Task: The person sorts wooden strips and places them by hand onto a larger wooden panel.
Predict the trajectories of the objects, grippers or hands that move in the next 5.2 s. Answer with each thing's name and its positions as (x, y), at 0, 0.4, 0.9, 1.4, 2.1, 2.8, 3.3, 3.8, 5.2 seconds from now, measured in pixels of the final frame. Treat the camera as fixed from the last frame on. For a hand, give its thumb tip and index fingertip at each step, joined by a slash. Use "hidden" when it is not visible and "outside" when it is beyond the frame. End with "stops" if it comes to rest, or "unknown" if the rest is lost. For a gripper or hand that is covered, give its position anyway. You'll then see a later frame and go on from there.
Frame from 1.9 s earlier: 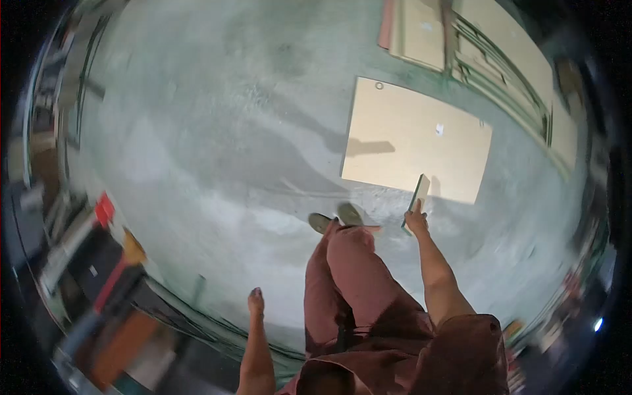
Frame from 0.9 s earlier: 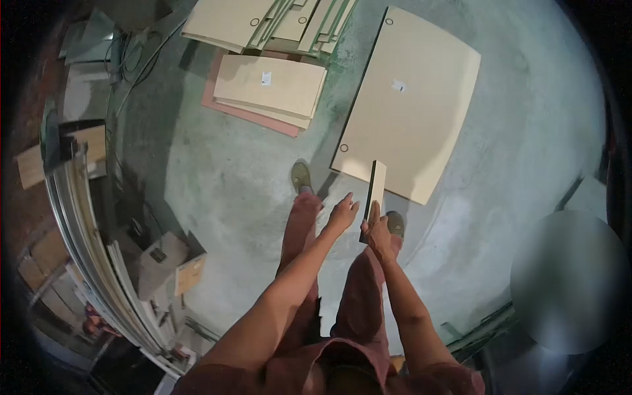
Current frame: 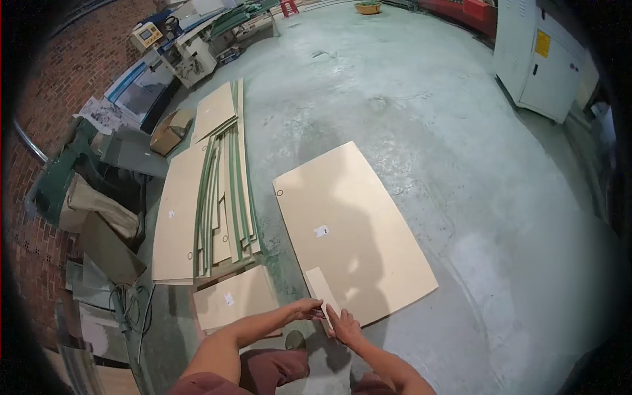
narrow wooden strip with green edge: (323, 298) (333, 305) (333, 306) (332, 310) (318, 285) (331, 306) (336, 249) (347, 300) (374, 255)
left hand: (321, 299)/(323, 305) (332, 308)/(333, 317) (331, 310)/(331, 317) (332, 315)/(333, 325) (317, 286)/(317, 294) (332, 309)/(331, 319) (337, 251)/(336, 261) (346, 304)/(342, 315) (375, 259)/(373, 270)
right hand: (329, 330)/(329, 305) (340, 333)/(336, 314) (340, 334)/(336, 315) (338, 338)/(336, 317) (324, 308)/(319, 289) (340, 330)/(336, 313) (340, 274)/(338, 254) (353, 326)/(349, 306) (381, 281)/(376, 264)

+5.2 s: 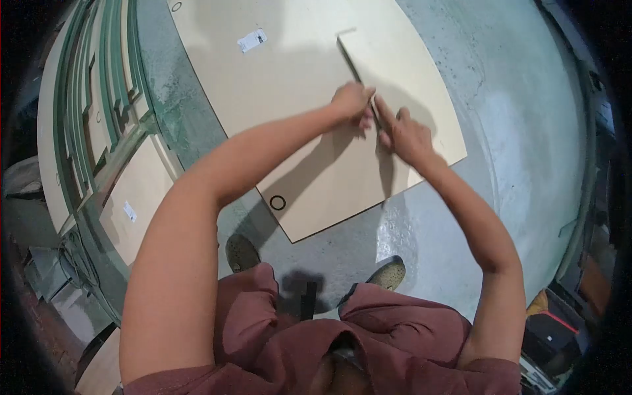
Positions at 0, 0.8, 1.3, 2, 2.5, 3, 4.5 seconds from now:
narrow wooden strip with green edge: (372, 81) (392, 128) (427, 49) (450, 100) (404, 105) (234, 138) (258, 111)
left hand: (375, 89)/(370, 112) (395, 138)/(389, 155) (418, 55)/(414, 69) (448, 115)/(443, 117) (392, 96)/(385, 110) (244, 164)/(224, 141) (261, 147)/(256, 113)
right hand: (386, 136)/(378, 99) (408, 177)/(402, 148) (430, 88)/(429, 60) (449, 144)/(450, 118) (408, 141)/(414, 107) (251, 175)/(245, 142) (266, 141)/(269, 106)

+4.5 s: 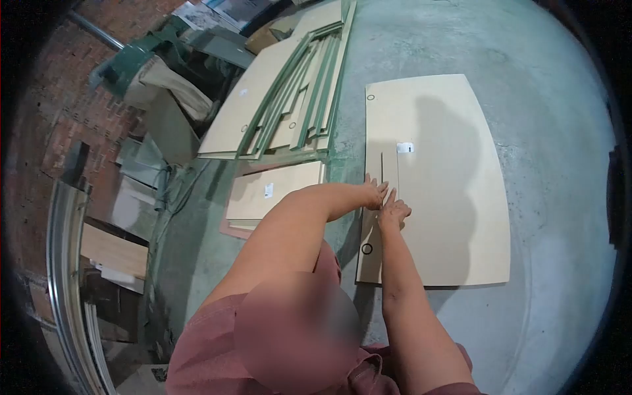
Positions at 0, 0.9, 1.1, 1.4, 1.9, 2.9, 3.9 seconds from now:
narrow wooden strip with green edge: (390, 188) (388, 186) (387, 182) (386, 163) (383, 148) (380, 128) (411, 106)
left hand: (380, 208)/(388, 189) (379, 213)/(385, 194) (374, 208)/(382, 189) (379, 188)/(381, 168) (376, 172)/(379, 153) (377, 144)/(378, 132) (407, 115)/(408, 108)
right hand: (385, 207)/(397, 189) (380, 213)/(387, 194) (380, 215)/(386, 195) (381, 192)/(385, 174) (380, 177)/(381, 157) (382, 154)/(380, 136) (416, 132)/(413, 115)

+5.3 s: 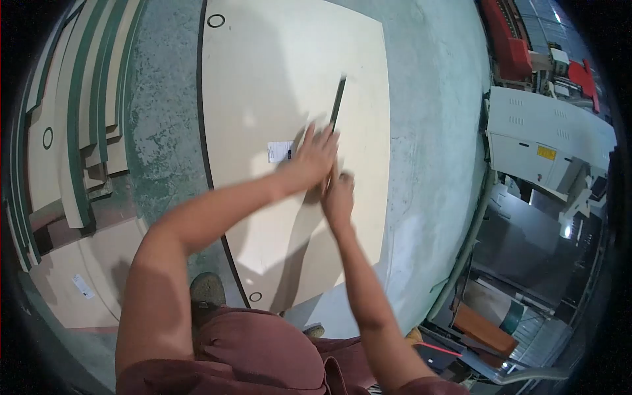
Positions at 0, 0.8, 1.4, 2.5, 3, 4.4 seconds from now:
narrow wooden strip with green edge: (345, 136) (349, 194) (391, 200) (360, 175) (388, 61) (376, 53)
left hand: (324, 163)/(335, 144) (328, 218)/(342, 202) (373, 217)/(380, 208) (341, 202)/(351, 185) (379, 74)/(380, 68) (363, 65)/(364, 59)
right hand: (323, 179)/(335, 156) (328, 230)/(341, 209) (368, 228)/(382, 212) (335, 204)/(350, 188) (370, 80)/(383, 67) (351, 73)/(367, 60)

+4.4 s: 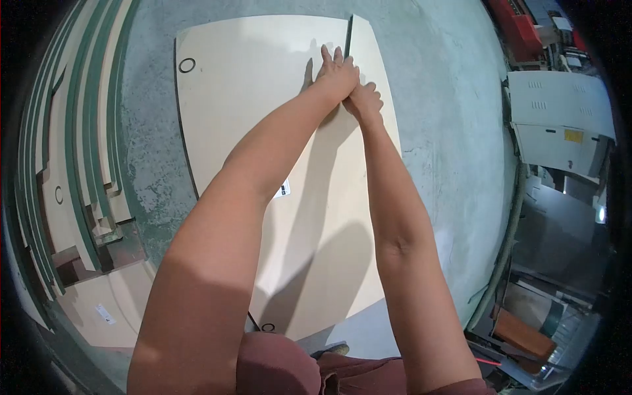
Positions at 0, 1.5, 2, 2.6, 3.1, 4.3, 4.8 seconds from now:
narrow wooden strip with green edge: (361, 61) (329, 77) (339, 222) (373, 289) (355, 275) (406, 279) (413, 281)
left hand: (348, 78)/(350, 70) (315, 98)/(319, 84) (326, 250)/(334, 227) (297, 336)/(285, 316) outside/(309, 385) (177, 335)/(189, 323) (173, 338)/(190, 326)
right hand: (338, 89)/(354, 71) (310, 110)/(324, 93) (336, 250)/(341, 224) (351, 287)/(371, 250) (340, 252)/(355, 224) (405, 266)/(411, 256) (149, 291)/(137, 265)

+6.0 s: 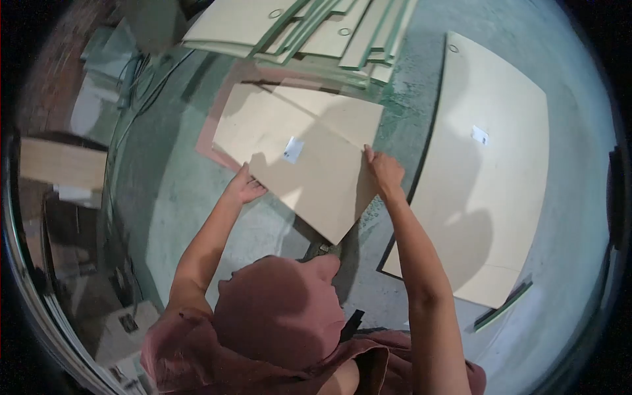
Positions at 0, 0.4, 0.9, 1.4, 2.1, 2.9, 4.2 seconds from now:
narrow wooden strip with green edge: (504, 307) (504, 307) (504, 307) (504, 307) (504, 307) (508, 296) (482, 201)
small wooden panel with white label: (301, 158) (346, 193) (475, 220) (495, 203) stops
left hand: (245, 159)/(261, 168) (283, 192)/(299, 202) (458, 179)/(448, 197) (483, 157)/(473, 171) (490, 159)/(476, 169) (447, 298)/(471, 280) (480, 195)/(486, 182)
right hand: (364, 150)/(375, 162) (435, 200)/(439, 212) (506, 286)/(505, 285) (515, 262)/(504, 268) (507, 255)/(505, 265) (483, 309)/(497, 314) (469, 227)/(487, 207)

